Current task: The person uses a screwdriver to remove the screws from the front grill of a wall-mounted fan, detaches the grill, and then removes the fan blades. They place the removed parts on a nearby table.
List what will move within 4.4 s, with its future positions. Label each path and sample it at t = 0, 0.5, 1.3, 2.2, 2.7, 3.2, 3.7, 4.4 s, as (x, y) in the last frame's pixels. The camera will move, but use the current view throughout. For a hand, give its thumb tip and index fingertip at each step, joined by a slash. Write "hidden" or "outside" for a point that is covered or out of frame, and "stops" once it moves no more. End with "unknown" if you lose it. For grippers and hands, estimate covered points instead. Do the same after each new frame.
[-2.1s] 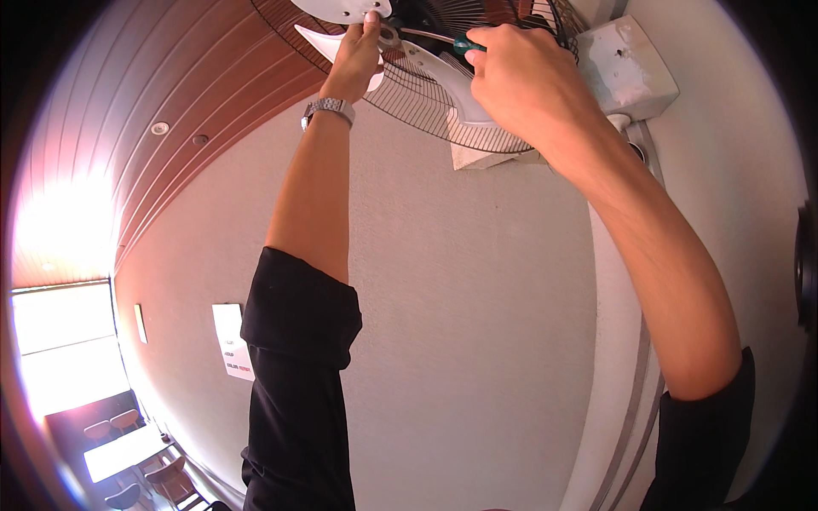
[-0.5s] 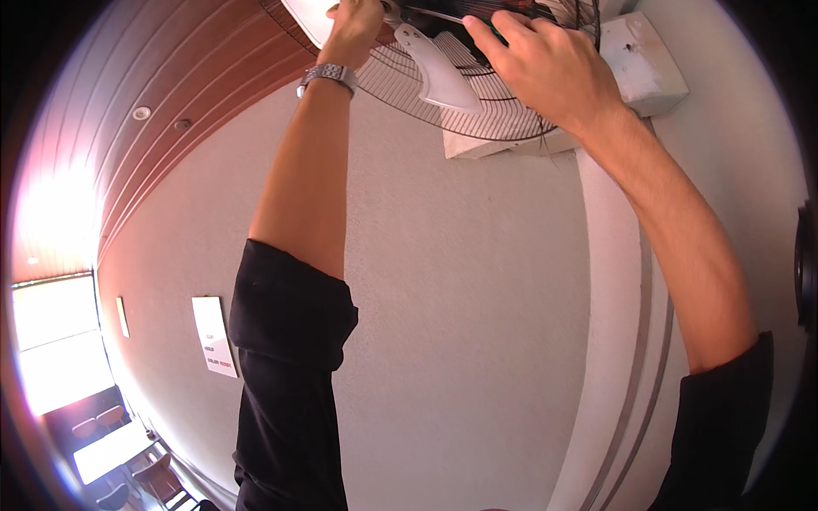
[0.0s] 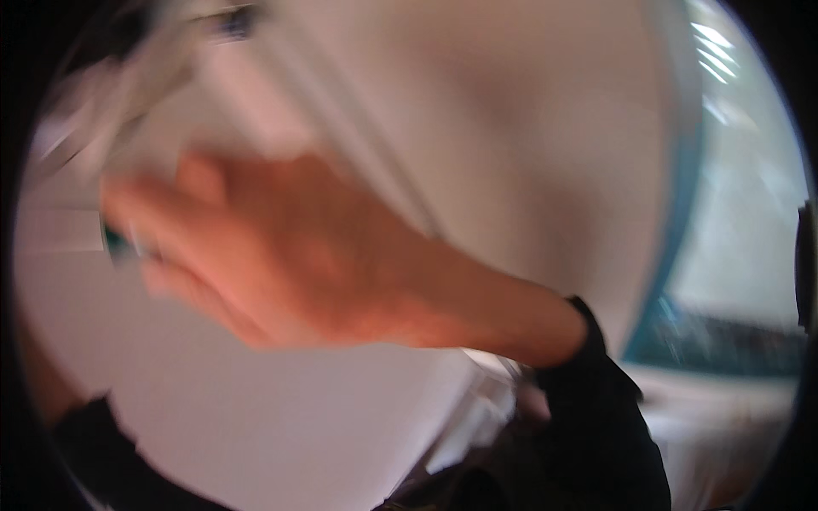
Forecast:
green-handled screwdriver: (115, 239) (628, 472) outside outside outside hidden hidden hidden
right hand: (191, 271)/(167, 214) (618, 475)/(631, 471) outside outside outside unknown

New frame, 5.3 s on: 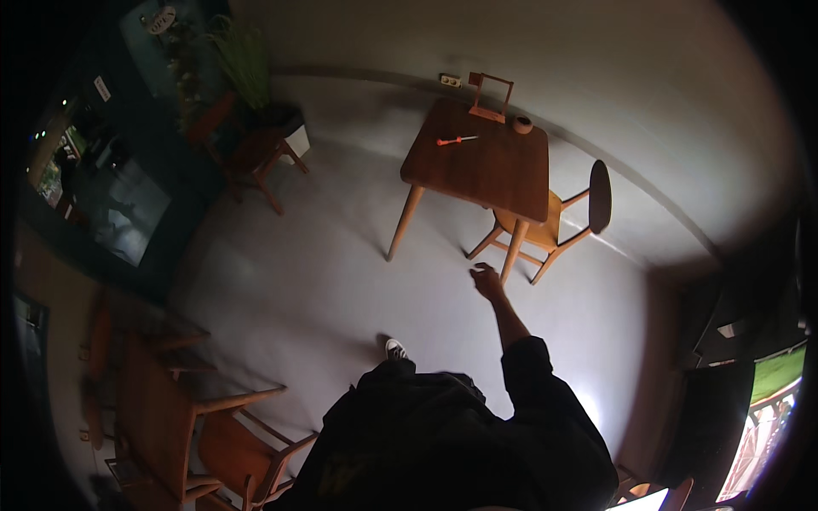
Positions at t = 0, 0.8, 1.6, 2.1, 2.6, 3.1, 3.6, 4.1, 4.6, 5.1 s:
green-handled screwdriver: hidden (433, 402) (467, 445) outside outside outside outside outside outside outside
orange and black screwdriver: (456, 141) (455, 129) (317, 389) outside outside outside outside outside hidden hidden
left hand: (323, 444)/(319, 451) (438, 393)/(442, 406) (459, 440)/(467, 437) (457, 496)/(466, 489) outside outside outside outside outside outside
right hand: (468, 271)/(474, 266) (437, 127)/(437, 131) (323, 372)/(313, 368) outside outside outside outside outside (110, 500)/(111, 499) unknown

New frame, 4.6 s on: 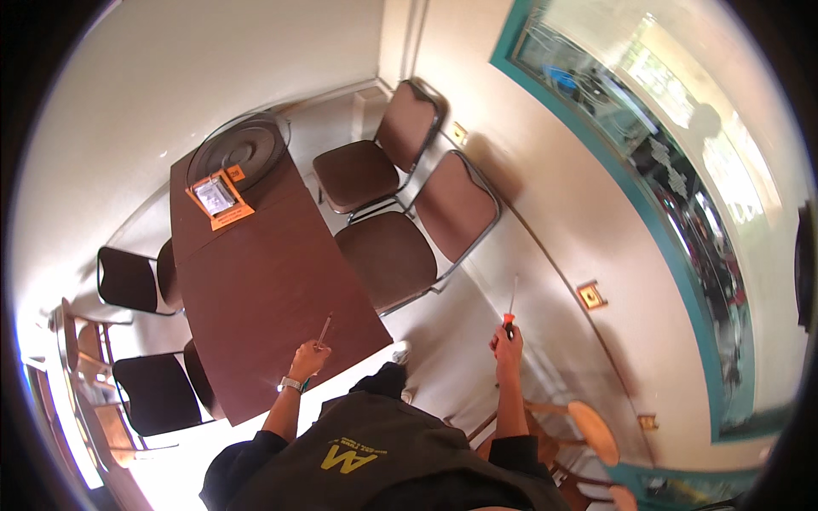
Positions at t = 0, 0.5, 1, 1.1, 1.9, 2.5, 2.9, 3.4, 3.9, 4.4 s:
green-handled screwdriver: (318, 345) (324, 332) (275, 205) (269, 181) hidden hidden hidden hidden hidden hidden
orange and black screwdriver: (510, 314) (504, 202) (440, 127) (430, 120) hidden hidden hidden hidden hidden hidden
left hand: (329, 349)/(323, 351) (341, 328)/(322, 336) (311, 257)/(295, 252) (309, 247)/(296, 244) unknown
right hand: (500, 325)/(501, 329) (500, 218)/(502, 220) (437, 131)/(436, 126) (434, 127)/(432, 125) unknown

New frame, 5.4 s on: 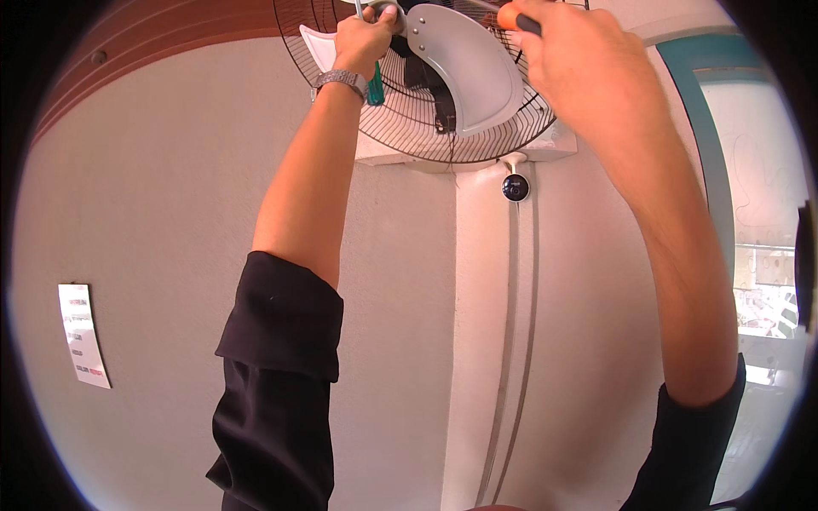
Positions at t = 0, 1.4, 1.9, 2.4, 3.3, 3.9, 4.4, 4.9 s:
green-handled screwdriver: (367, 49) (362, 26) (359, 45) stops
orange and black screwdriver: (501, 13) (462, 30) (459, 38) (461, 42) stops
left hand: (391, 9)/(393, 18) (384, 18)/(377, 3) (366, 13)/outside (381, 15)/(377, 6) (382, 17)/(382, 3) (383, 17)/(377, 1) stops
right hand: (537, 30)/(541, 31) (486, 30)/(495, 40) (481, 52)/(474, 41) (483, 58)/(473, 46) (499, 55)/(479, 44) (498, 58)/(472, 44) (486, 49)/(480, 46) (477, 41)/(485, 55)

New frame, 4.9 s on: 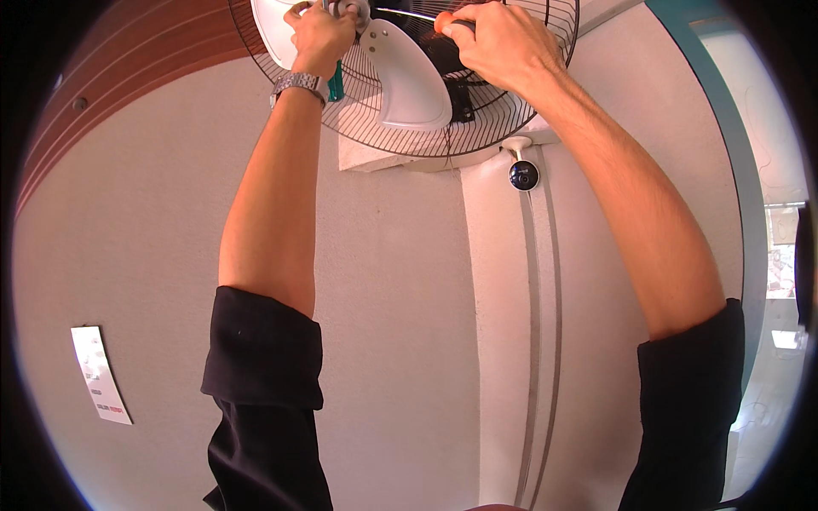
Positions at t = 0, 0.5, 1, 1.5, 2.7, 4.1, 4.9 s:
orange and black screwdriver: (437, 20) (436, 21) (436, 19) (436, 21) (439, 17) (446, 15) (443, 4)
right hand: (447, 15)/(461, 32) (446, 29)/(459, 26) (449, 35)/(460, 19) (456, 30)/(462, 16) (472, 31)/(462, 16) (479, 24)/(464, 13) (468, 13)/(451, 1)

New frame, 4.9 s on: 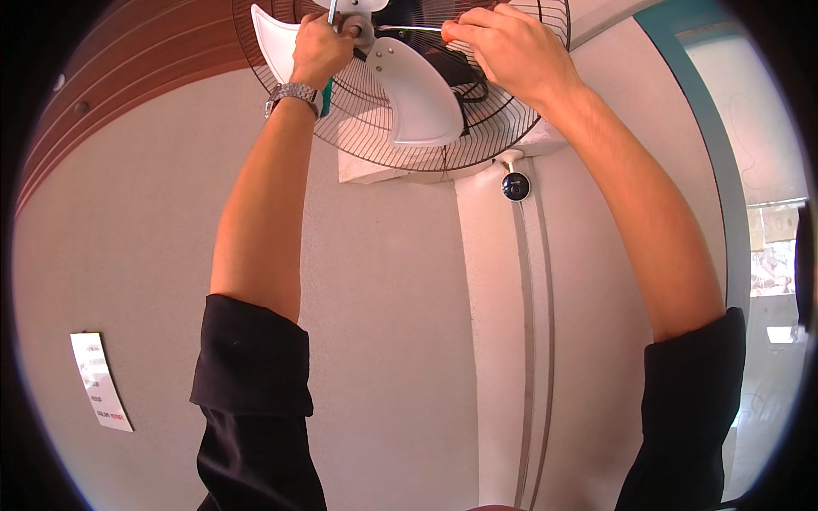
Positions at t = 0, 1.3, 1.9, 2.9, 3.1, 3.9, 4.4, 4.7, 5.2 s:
green-handled screwdriver: (329, 54) (334, 57) (336, 55) (316, 57) (291, 79) (226, 424) outside outside outside
orange and black screwdriver: (444, 29) (435, 18) (445, 20) (425, 30) (399, 46) (421, 441) (434, 480) (446, 504) (514, 506)
white three-blade fan propeller: (358, 32) (362, 31) (363, 30) (343, 39) (318, 57) (255, 448) outside outside outside
left hand: (355, 26)/(339, 19) (354, 32)/(341, 25) (361, 31)/(341, 24) (343, 33)/(331, 30) (319, 55)/(310, 52) (253, 447)/(249, 438) outside outside outside
right hand: (467, 38)/(451, 26) (449, 16)/(453, 9) (455, 35)/(471, 20) (433, 23)/(452, 23) (405, 40)/(422, 36) (440, 454)/(422, 438) (446, 493)/(434, 476) outside/(445, 500) (526, 509)/(513, 501)

